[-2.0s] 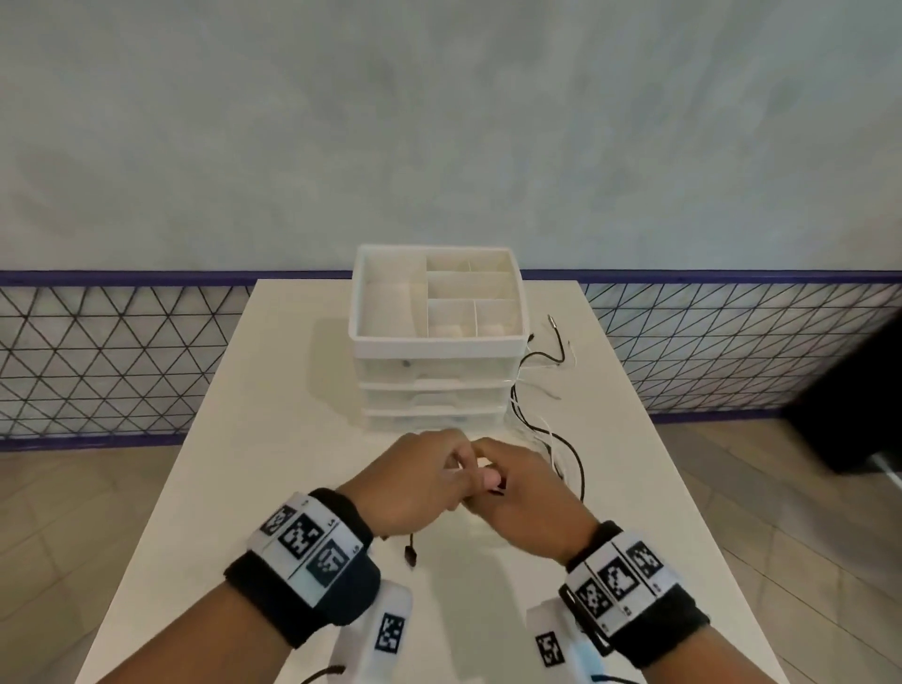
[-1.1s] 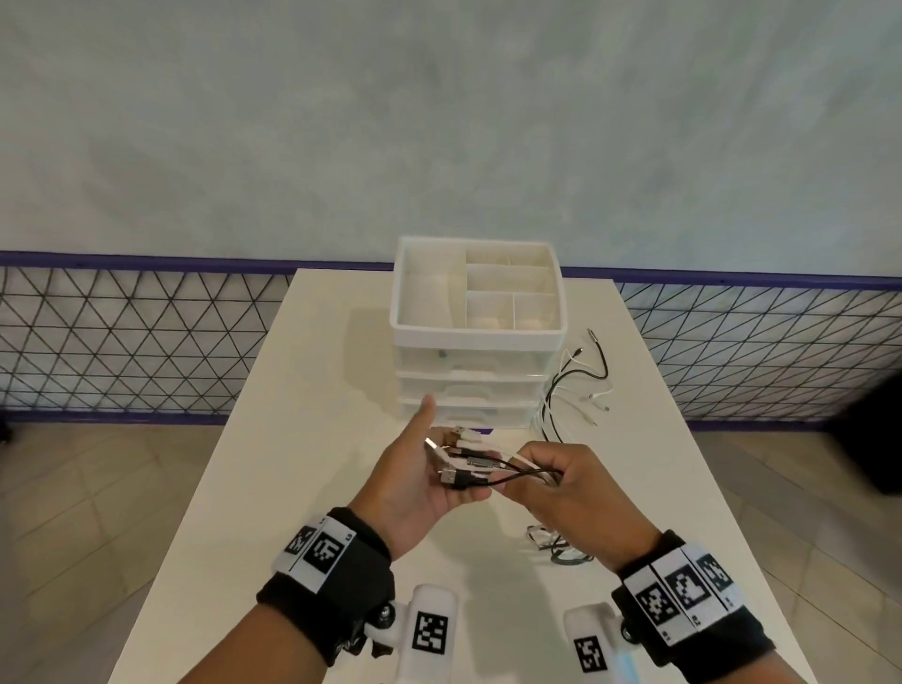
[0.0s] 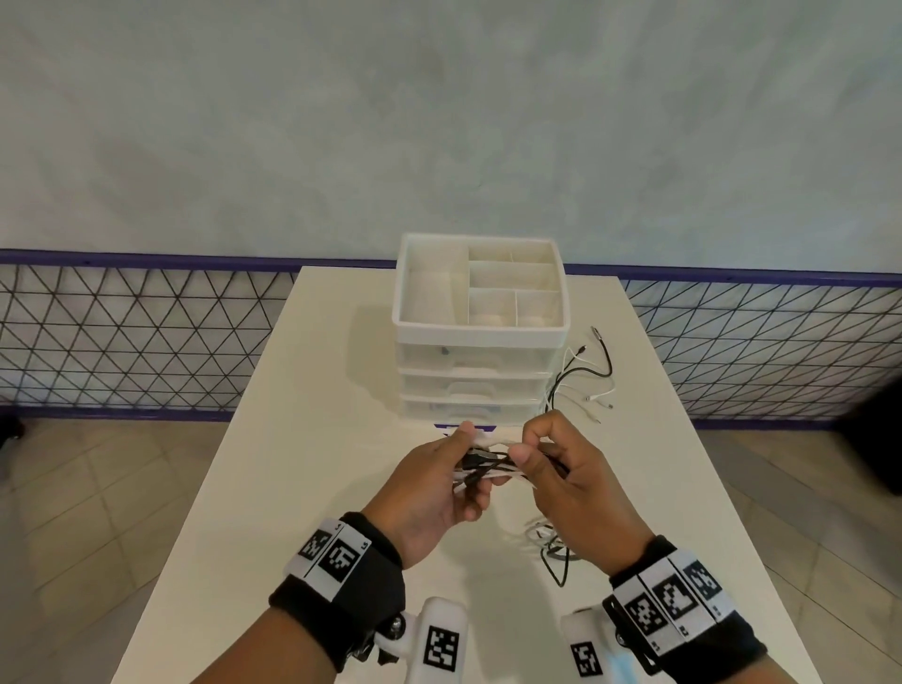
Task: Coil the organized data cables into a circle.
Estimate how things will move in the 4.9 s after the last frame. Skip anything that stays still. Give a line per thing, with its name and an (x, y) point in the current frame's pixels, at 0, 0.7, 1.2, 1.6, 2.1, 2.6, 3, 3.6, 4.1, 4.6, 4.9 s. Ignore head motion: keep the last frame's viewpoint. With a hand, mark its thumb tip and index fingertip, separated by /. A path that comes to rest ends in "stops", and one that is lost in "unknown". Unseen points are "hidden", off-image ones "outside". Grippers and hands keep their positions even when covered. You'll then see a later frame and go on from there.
bundle of black and white data cables: (500, 463) (499, 474) (505, 471) (499, 464) (495, 465) (486, 459) (494, 458) (529, 417) (523, 401) (482, 364) (465, 352)
left hand: (474, 421)/(504, 454) (488, 430)/(495, 456) (488, 418)/(507, 443) (476, 412)/(492, 431) (455, 434)/(463, 446) (457, 411)/(464, 436) (469, 412)/(475, 443) (521, 387)/(489, 448) (469, 330)/(450, 373) (377, 257)/(382, 303) (332, 239)/(344, 282)
right hand: (516, 448)/(528, 460) (497, 479)/(525, 491) (505, 449)/(512, 474) (509, 442)/(489, 447) (489, 471)/(476, 477) (498, 453)/(489, 483) (503, 458)/(511, 476) (537, 412)/(548, 434) (584, 419)/(587, 433) (635, 409)/(636, 424) (630, 419)/(632, 418)

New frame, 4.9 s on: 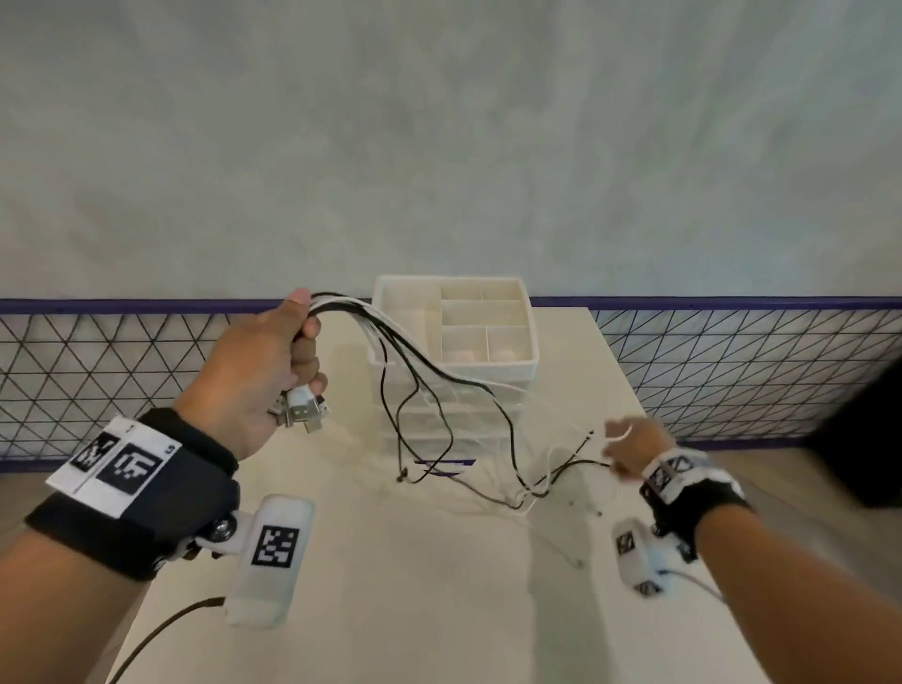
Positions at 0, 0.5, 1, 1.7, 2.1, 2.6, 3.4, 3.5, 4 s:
bundle of black and white data cables: (437, 388) (446, 409) (467, 384) (489, 470) (482, 463) (457, 397) (446, 383) (435, 403) (408, 446)
left hand: (303, 288)/(314, 328) (372, 308)/(362, 357) (402, 265)/(387, 318) (451, 454)/(452, 484) (463, 450)/(433, 495) (414, 385)/(403, 433) (415, 362)/(443, 405) (454, 385)/(473, 403) (367, 355)/(381, 410)
right hand: (602, 445)/(603, 445) (620, 449)/(582, 413) (507, 511)/(533, 535) (588, 449)/(563, 393) (458, 478)/(451, 471) (513, 405)/(483, 399) (497, 379)/(470, 394) (480, 383)/(449, 386) (465, 464)/(450, 444)

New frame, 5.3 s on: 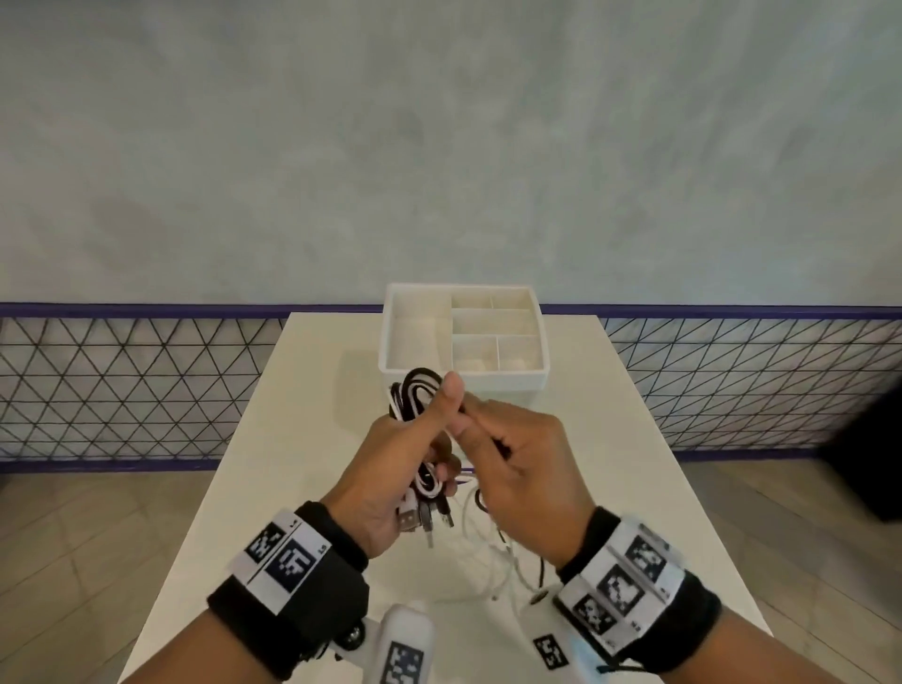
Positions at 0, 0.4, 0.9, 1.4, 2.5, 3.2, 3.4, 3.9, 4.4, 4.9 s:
bundle of black and white data cables: (420, 444) (409, 440) (406, 455) (439, 506) (397, 442) (444, 504) (430, 491) (421, 479) (420, 469) (411, 456)
left hand: (468, 388)/(464, 450) (418, 365)/(433, 419) (425, 364)/(417, 405) (508, 506)/(501, 532) (422, 388)/(422, 414) (485, 547)/(482, 532) (473, 513)/(461, 519) (475, 471)/(467, 485) (471, 448)/(459, 472) (450, 417)/(455, 438)
right hand: (458, 413)/(439, 430) (450, 445)/(439, 419) (451, 489)/(456, 479) (467, 531)/(463, 542) (442, 481)/(429, 431) (472, 519)/(456, 518) (482, 475)/(470, 454) (474, 442)/(470, 431) (475, 421)/(457, 424) (471, 415)/(439, 405)

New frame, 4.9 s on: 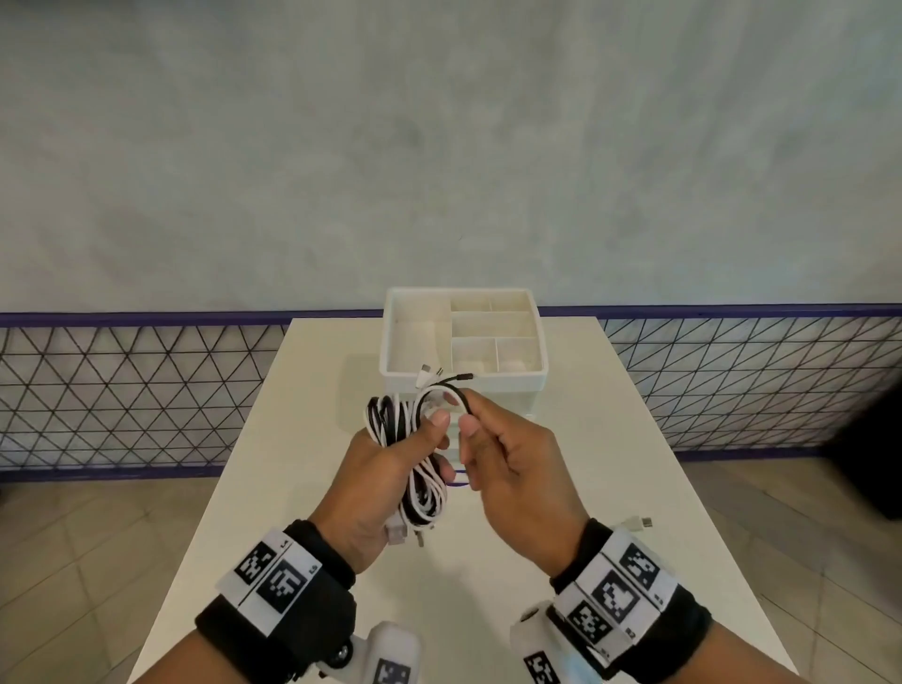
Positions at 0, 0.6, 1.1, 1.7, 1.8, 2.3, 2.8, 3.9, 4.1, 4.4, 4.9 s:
bundle of black and white data cables: (411, 456) (418, 444) (382, 420) (392, 451) (396, 453) (410, 465) (410, 450) (417, 445) (420, 448) (416, 458) (437, 484)
left hand: (449, 417)/(455, 438) (463, 400)/(473, 405) (405, 386)/(409, 394) (429, 406)/(424, 432) (436, 413)/(434, 443) (440, 450)/(438, 459) (447, 434)/(442, 451) (448, 423)/(455, 429) (454, 434)/(461, 429) (452, 445)/(460, 444) (484, 461)/(478, 466)
right hand: (469, 415)/(438, 406) (447, 443)/(418, 401) (457, 484)/(437, 476) (460, 442)/(437, 419) (450, 444)/(443, 410) (445, 477)/(444, 474) (434, 483)/(432, 482) (434, 486)/(422, 440) (416, 513)/(411, 447) (418, 518)/(389, 474) (430, 527)/(423, 518)

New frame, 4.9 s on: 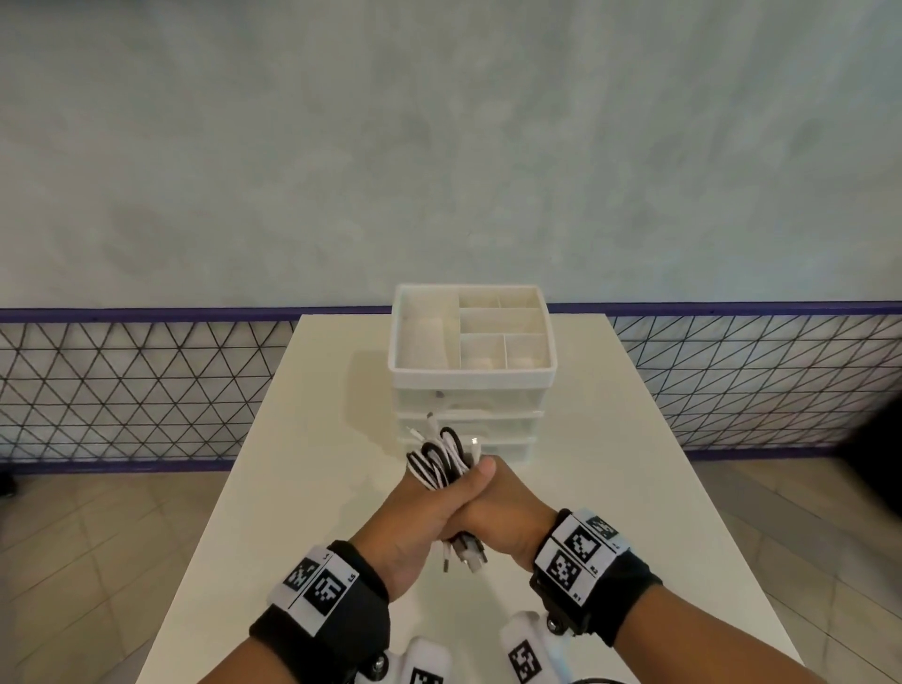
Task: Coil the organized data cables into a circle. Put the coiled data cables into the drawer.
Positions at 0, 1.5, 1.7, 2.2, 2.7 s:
bundle of black and white data cables: (445, 479) (529, 449) (517, 426) (464, 458) (477, 468)
left hand: (492, 458)/(486, 462) (479, 422)/(479, 433) (483, 474)/(482, 485) (451, 445)/(459, 415) (471, 466)/(465, 461)
right hand: (439, 523)/(431, 513) (532, 477)/(531, 456) (520, 455)/(510, 421) (478, 474)/(461, 455) (480, 499)/(476, 453)

